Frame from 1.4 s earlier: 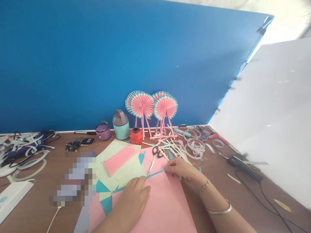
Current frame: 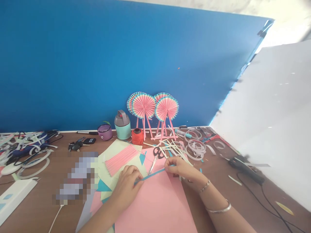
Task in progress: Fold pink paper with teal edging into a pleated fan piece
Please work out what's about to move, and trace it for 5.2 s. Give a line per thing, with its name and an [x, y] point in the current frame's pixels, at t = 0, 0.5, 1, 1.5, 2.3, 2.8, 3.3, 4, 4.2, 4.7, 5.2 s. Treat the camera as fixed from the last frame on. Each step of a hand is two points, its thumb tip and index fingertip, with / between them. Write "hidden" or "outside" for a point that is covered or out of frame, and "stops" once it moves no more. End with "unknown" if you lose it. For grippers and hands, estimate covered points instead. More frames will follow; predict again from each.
pink paper sheet with teal edging: [149, 205] [149, 205] [149, 202] [152, 205] [153, 209] [153, 211] [151, 210] [155, 213] [155, 212] [157, 209] [156, 212]
thin pale green paper strip: hidden hidden hidden hidden hidden hidden hidden [146, 189] [145, 182] [148, 180] [149, 183]
left hand: [141, 181]/[142, 183] [140, 180]/[142, 184] [141, 178]/[142, 184] [143, 181]/[145, 182] [147, 185]/[151, 189] [148, 187]/[150, 195] [142, 176]/[143, 164] [140, 187]/[138, 191] [137, 180]/[135, 185] [136, 184]/[136, 189] [137, 182]/[136, 187]
right hand: [166, 169]/[168, 171] [167, 170]/[167, 172] [167, 166]/[167, 168] [175, 151]/[172, 148] [176, 152]/[173, 153] [168, 156]/[167, 158] [159, 171]/[157, 174] [160, 186]/[156, 188] [159, 183]/[154, 185] [164, 179]/[157, 182] [164, 181]/[159, 183]

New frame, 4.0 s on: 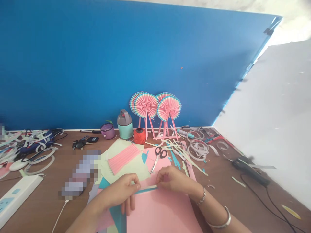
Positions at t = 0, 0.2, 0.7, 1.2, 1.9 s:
thin pale green paper strip: [148, 188] [147, 181] [150, 180] [151, 182] [145, 183]
left hand: [142, 186]/[140, 189] [140, 179]/[137, 184] [138, 182]/[138, 188] [139, 181]/[138, 186] [131, 181]/[129, 188]
right hand: [161, 185]/[157, 187] [161, 182]/[156, 184] [166, 179]/[159, 181] [166, 180]/[161, 183] [163, 181]/[158, 182]

